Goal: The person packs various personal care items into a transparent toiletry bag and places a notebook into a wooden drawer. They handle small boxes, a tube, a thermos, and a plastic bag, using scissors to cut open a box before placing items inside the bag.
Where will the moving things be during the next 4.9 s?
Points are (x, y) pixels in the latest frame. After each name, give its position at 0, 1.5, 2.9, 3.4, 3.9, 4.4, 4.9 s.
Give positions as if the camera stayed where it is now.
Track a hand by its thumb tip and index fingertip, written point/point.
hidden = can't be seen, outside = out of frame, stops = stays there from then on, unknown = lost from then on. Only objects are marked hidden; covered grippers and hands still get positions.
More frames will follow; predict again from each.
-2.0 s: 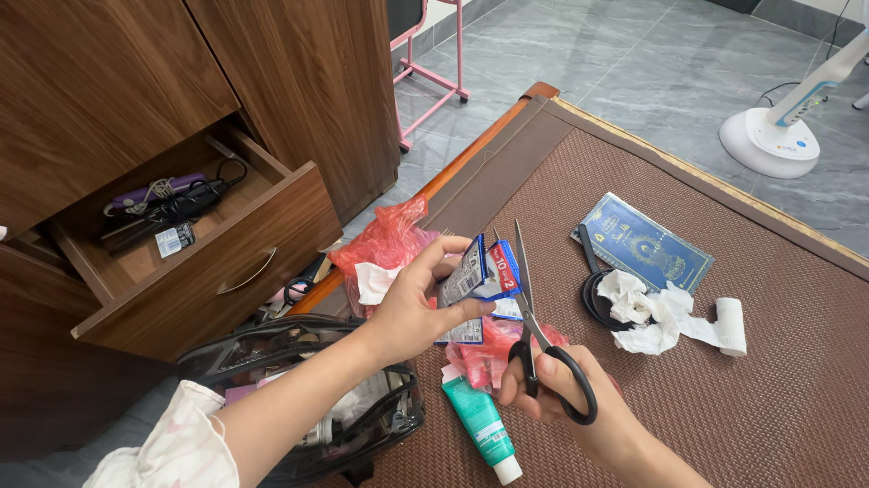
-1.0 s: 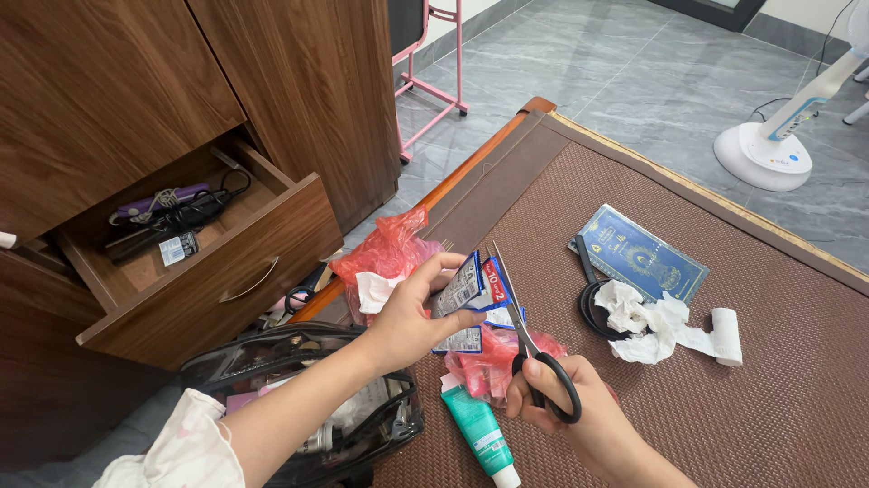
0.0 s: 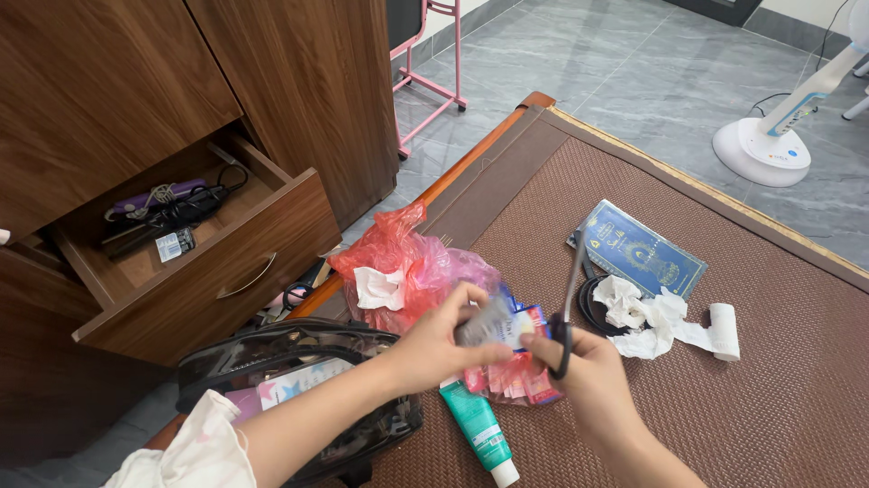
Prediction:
black-handled scissors: (568, 314) (516, 341) (518, 342) (517, 346) (553, 283) (540, 289) (540, 289)
blue and white Dove sachet: (494, 325) (461, 285) (461, 282) (461, 287) (426, 286) (400, 316) (376, 317)
left hand: (505, 347)/(491, 312) (472, 293)/(478, 282) (471, 291)/(478, 279) (471, 298)/(475, 289) (434, 294)/(432, 269) (402, 287)/(418, 290) (378, 288)/(396, 286)
right hand: (532, 340)/(531, 351) (524, 359)/(486, 398) (522, 364)/(497, 403) (512, 369)/(499, 411) (557, 313)/(566, 313) (528, 305)/(532, 299) (513, 299)/(522, 291)

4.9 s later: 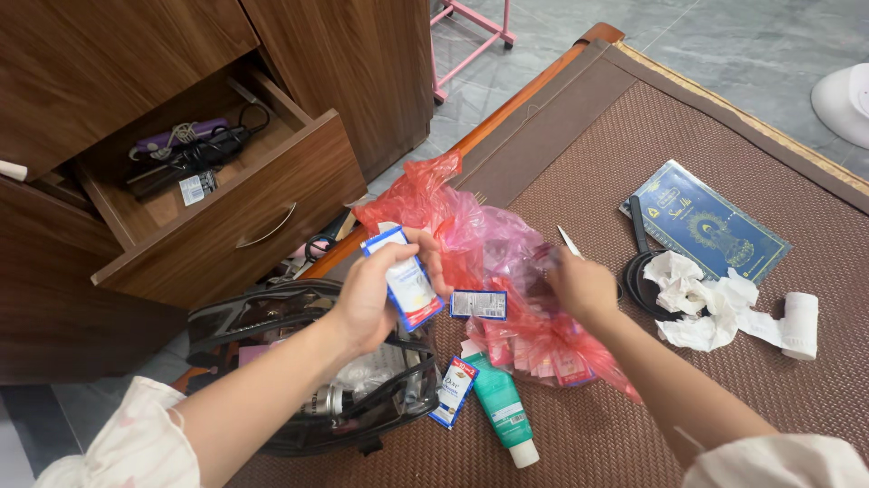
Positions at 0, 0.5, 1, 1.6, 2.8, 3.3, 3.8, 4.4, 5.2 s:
blue and white Dove sachet: (406, 279) (446, 337) hidden hidden hidden hidden hidden hidden hidden
blue and white Dove sachet: (454, 392) (454, 392) (455, 373) hidden hidden hidden hidden hidden hidden
bunch of blue and white sachets: (536, 288) (522, 288) (508, 287) (580, 303) (660, 328) (623, 342) (680, 350) (681, 317) (786, 337)
red plastic bag with sachets: (546, 348) (546, 348) (546, 348) (546, 348) (601, 345) (577, 355) (574, 336) (596, 351) (647, 359)
left hand: (410, 247)/(431, 247) (479, 307)/(484, 326) (515, 397)/(493, 385) (468, 377)/(466, 345) (570, 278)/(563, 283) (517, 293)/(516, 294) (523, 327)/(533, 300) (534, 325)/(531, 276) (539, 289)/(524, 287)
right hand: (551, 268)/(562, 261) (474, 305)/(484, 278) (499, 288)/(509, 275) (574, 285)/(566, 287) (615, 315)/(606, 313) (580, 343)/(579, 329) (626, 348)/(619, 330) (634, 323)/(637, 299) (716, 337)/(699, 310)

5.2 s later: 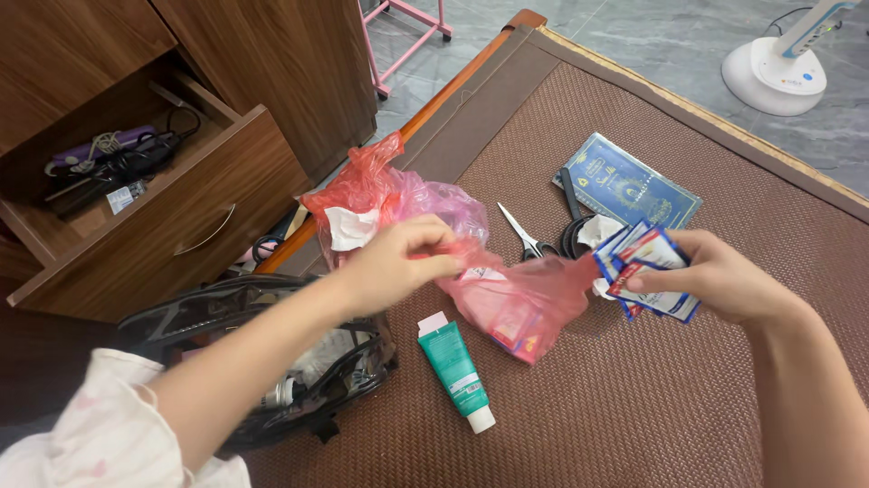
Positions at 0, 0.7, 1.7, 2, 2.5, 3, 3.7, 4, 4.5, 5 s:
bunch of blue and white sachets: (648, 271) (495, 321) hidden hidden hidden hidden hidden hidden hidden hidden
red plastic bag with sachets: (516, 301) (538, 305) (500, 299) (507, 316) (493, 322) (484, 326) (493, 299) (482, 299) (467, 302) (477, 295)
left hand: (461, 262)/(450, 263) (477, 329)/(516, 265) (448, 253)/(463, 247) (508, 345)/(552, 276) (476, 296)/(485, 276) (481, 297)/(497, 261) (495, 257)/(486, 260) (431, 267)/(424, 259) (450, 281)/(444, 272) (461, 334)/(472, 259)
right hand: (627, 290)/(616, 268) (476, 300)/(464, 299) (580, 267)/(571, 245) (492, 310)/(477, 281) (519, 294)/(511, 271) (514, 292)/(495, 265) (529, 263)/(519, 245) (559, 276)/(551, 269) (474, 331)/(489, 258) (473, 303)/(464, 285)

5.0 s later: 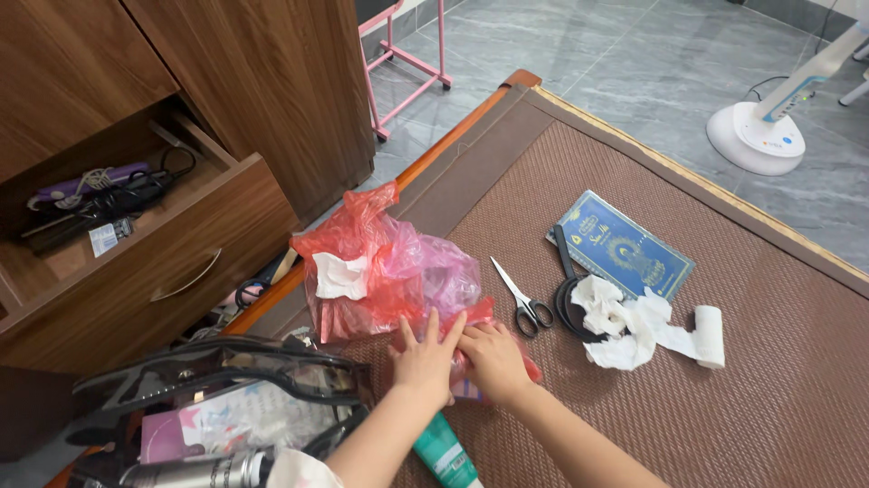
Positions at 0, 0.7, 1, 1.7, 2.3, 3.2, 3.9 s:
red plastic bag with sachets: (464, 355) (456, 364) (450, 361) (465, 368) (482, 334) stops
green tube with white cap: (444, 453) (444, 453) (444, 453) (444, 453) (444, 453) (180, 441) (243, 388)
left hand: (447, 400)/(460, 317) (431, 343)/(429, 342) (442, 373)/(424, 333) (438, 326)/(443, 317) (308, 330)/(327, 292) (83, 425)/(162, 385) (157, 362)/(174, 332)
right hand: (460, 364)/(452, 344) (459, 356)/(452, 342) (466, 390)/(459, 339) (541, 374)/(533, 357) (446, 427)/(460, 379) (206, 451)/(164, 415) (280, 414)/(270, 403)

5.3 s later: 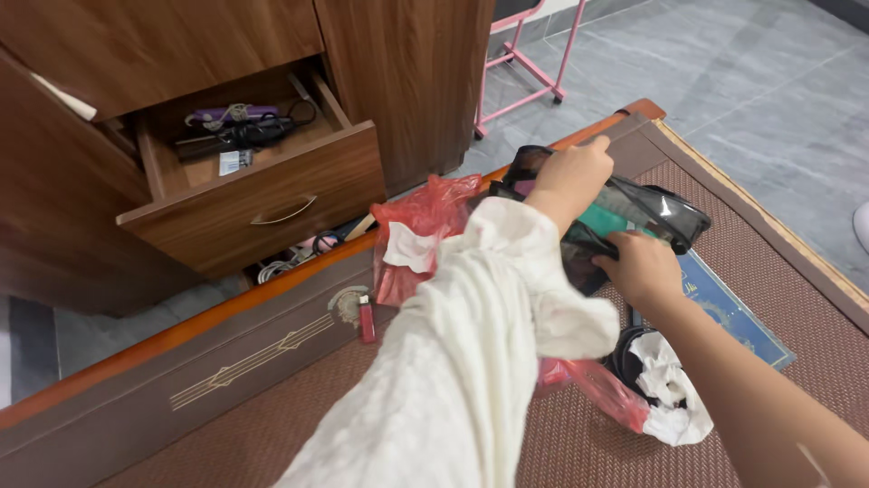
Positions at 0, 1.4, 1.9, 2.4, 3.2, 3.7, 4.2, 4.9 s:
transparent black-trimmed toiletry bag: (604, 221) (612, 215) (593, 207) (546, 216) stops
red lipstick: (367, 320) (608, 155) hidden hidden hidden hidden hidden hidden
crumpled red and pink plastic bags: (424, 233) (424, 233) (424, 233) (424, 233) (485, 227) (481, 231) (477, 199) (474, 193)
left hand: (588, 170)/(589, 170) (598, 150)/(583, 132) (592, 191)/(589, 169) (363, 260)/(351, 237) (344, 223)/(360, 198) (367, 258)/(373, 247) (364, 254)/(394, 235) (403, 279)/(407, 277)
right hand: (594, 261)/(607, 242) (613, 263)/(620, 241) (611, 256)/(619, 236) (419, 218)/(418, 172) (462, 232)/(468, 217) (462, 241)/(467, 226) (453, 212)/(455, 197) (461, 218)/(463, 194)

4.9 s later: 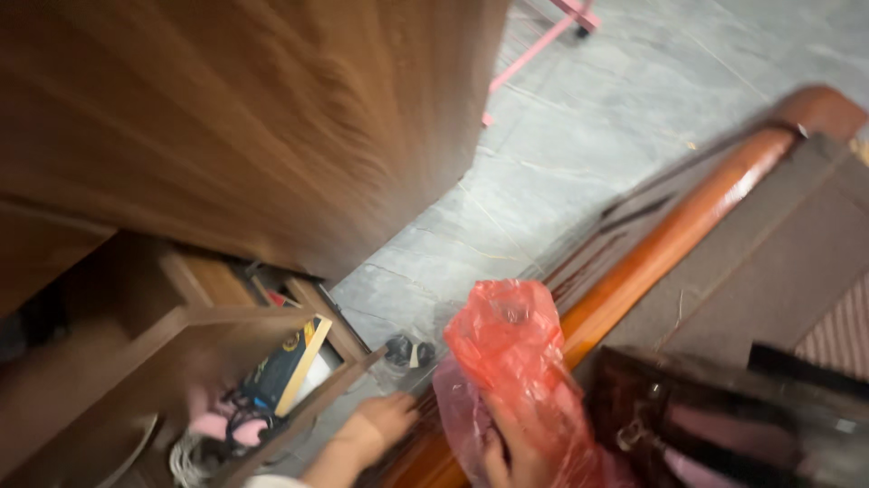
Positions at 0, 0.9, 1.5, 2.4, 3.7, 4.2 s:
transparent black-trimmed toiletry bag: (733, 427) (733, 427) (733, 427) outside outside (713, 482)
small clear zip bag with dark items: (410, 350) (377, 348) (370, 257) outside outside outside
crumpled red and pink plastic bags: (513, 373) (479, 380) (512, 412) outside stops
left hand: (409, 411)/(415, 398) (372, 383)/(380, 371) (378, 361)/(387, 324) outside outside outside
right hand: (496, 431)/(491, 381) (456, 445)/(452, 407) (468, 446)/(468, 398) unknown

